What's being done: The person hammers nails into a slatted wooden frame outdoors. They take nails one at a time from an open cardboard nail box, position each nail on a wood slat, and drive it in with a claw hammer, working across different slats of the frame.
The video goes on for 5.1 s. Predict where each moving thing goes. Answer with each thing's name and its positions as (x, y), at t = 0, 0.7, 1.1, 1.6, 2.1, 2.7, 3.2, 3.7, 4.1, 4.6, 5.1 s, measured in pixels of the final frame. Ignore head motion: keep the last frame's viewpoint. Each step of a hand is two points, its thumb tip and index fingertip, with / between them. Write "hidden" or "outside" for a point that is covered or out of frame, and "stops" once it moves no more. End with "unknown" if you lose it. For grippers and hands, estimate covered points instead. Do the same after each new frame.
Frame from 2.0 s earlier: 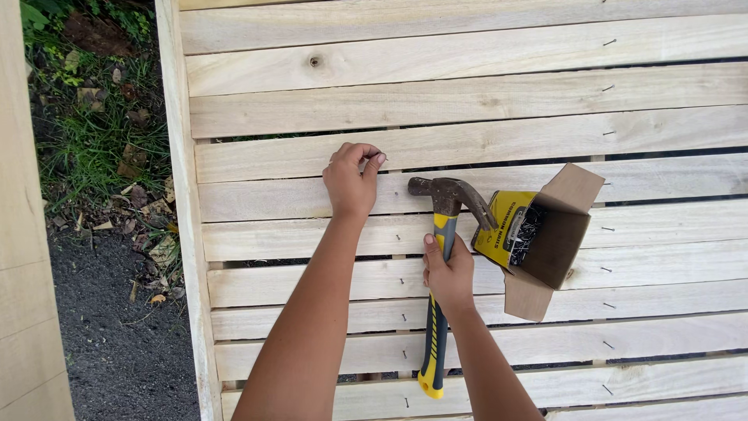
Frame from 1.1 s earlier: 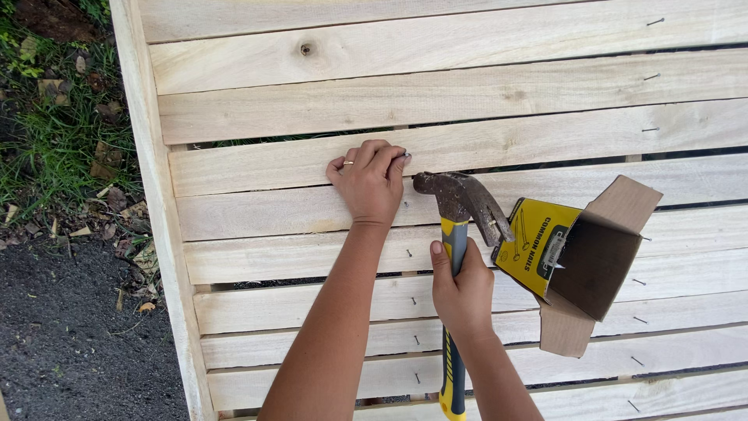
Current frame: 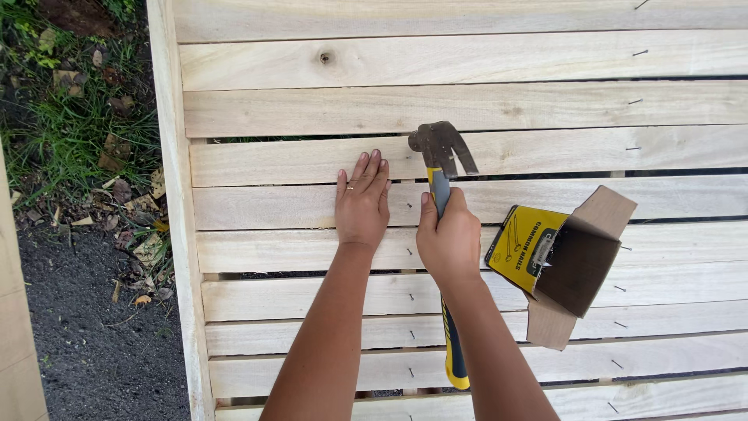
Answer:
claw hammer with yellow and gray handle: (444, 222) (614, 336) (614, 348) (596, 304) (445, 190) (458, 198) (450, 202) (451, 201) (451, 199) (446, 189) (440, 194)
small metal nail: hidden hidden hidden (534, 289) (357, 138) (405, 110) (400, 114) (403, 113) (403, 115) (408, 114) (409, 112)
left hand: (386, 182)/(388, 163) (517, 246)/(518, 239) (546, 246)/(537, 245) (525, 292)/(532, 275) (364, 132)/(365, 131) (401, 115)/(399, 112) (396, 116)/(397, 114) (399, 117)/(399, 114) (403, 118)/(400, 117) (403, 119)/(402, 115) (379, 117)/(375, 104)
right hand: (426, 196)/(438, 209) (604, 315)/(590, 332) (596, 327)/(587, 345) (554, 278)/(577, 277) (431, 148)/(440, 169) (456, 164)/(454, 182) (448, 171)/(448, 184) (448, 171)/(449, 186) (445, 170)/(445, 187) (428, 169)/(444, 181) (426, 174)/(440, 186)

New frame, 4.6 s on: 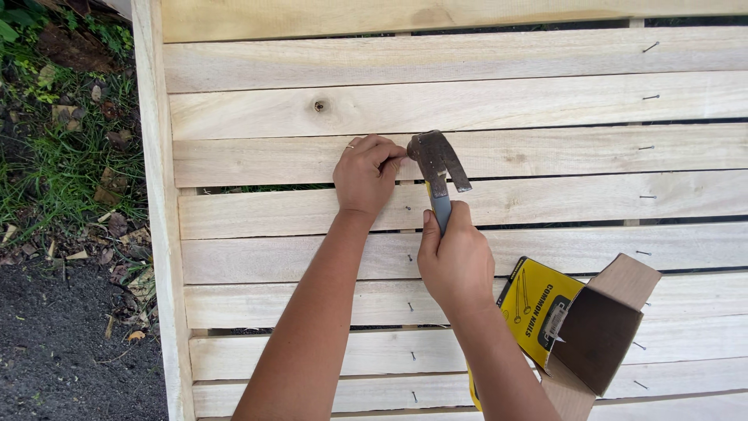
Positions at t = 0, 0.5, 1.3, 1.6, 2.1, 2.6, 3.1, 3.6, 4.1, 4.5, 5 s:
claw hammer with yellow and gray handle: (448, 234) (441, 237) (637, 389) (636, 397) (588, 360) (449, 223) (457, 239) (454, 242) (452, 243) (453, 243) (442, 198)
small metal nail: hidden hidden hidden hidden (574, 360) (347, 193) (400, 108) (402, 110) stops
left hand: (402, 157)/(401, 154) (377, 154)/(373, 143) (513, 284)/(513, 274) (526, 293)/(527, 280) (552, 323)/(545, 320) (370, 164)/(367, 162) (402, 107)/(397, 111) (400, 111)/(394, 118) (405, 116)/(397, 120) (409, 122)/(401, 125) (408, 122)/(405, 124)
right hand: (428, 214)/(445, 225) (426, 217)/(441, 228) (631, 367)/(606, 378) (620, 376)/(602, 391) (548, 334)/(564, 332) (438, 187)/(448, 202) (440, 208)/(454, 219) (437, 214)/(449, 226) (435, 215)/(448, 218) (436, 214)/(445, 226) (427, 166)/(442, 181)

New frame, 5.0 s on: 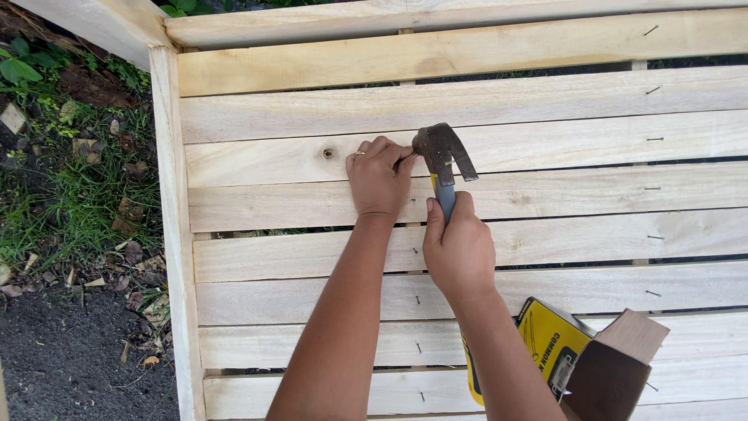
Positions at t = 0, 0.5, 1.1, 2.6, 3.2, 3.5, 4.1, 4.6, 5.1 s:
claw hammer with yellow and gray handle: (450, 234) (458, 231) (595, 382) outside outside hidden hidden outside outside
left hand: (415, 156)/(411, 157) (380, 163)/(376, 143) (446, 242)/(460, 235) outside unknown
right hand: (434, 203)/(449, 216) (434, 202)/(447, 209) (572, 360)/(565, 364) outside outside unknown

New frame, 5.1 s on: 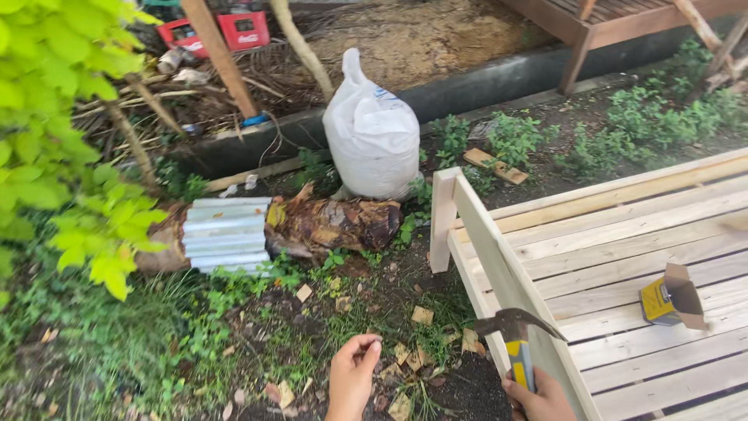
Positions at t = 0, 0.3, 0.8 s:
claw hammer with yellow and gray handle: (522, 374) (482, 284) (487, 208)
small metal nail: (379, 340) (413, 252) (423, 157)
left hand: (378, 347)/(380, 342) (413, 253)/(416, 254) (424, 158)/(426, 158)
right hand: (499, 378)/(504, 374) (464, 287)/(468, 288) (476, 200)/(478, 203)

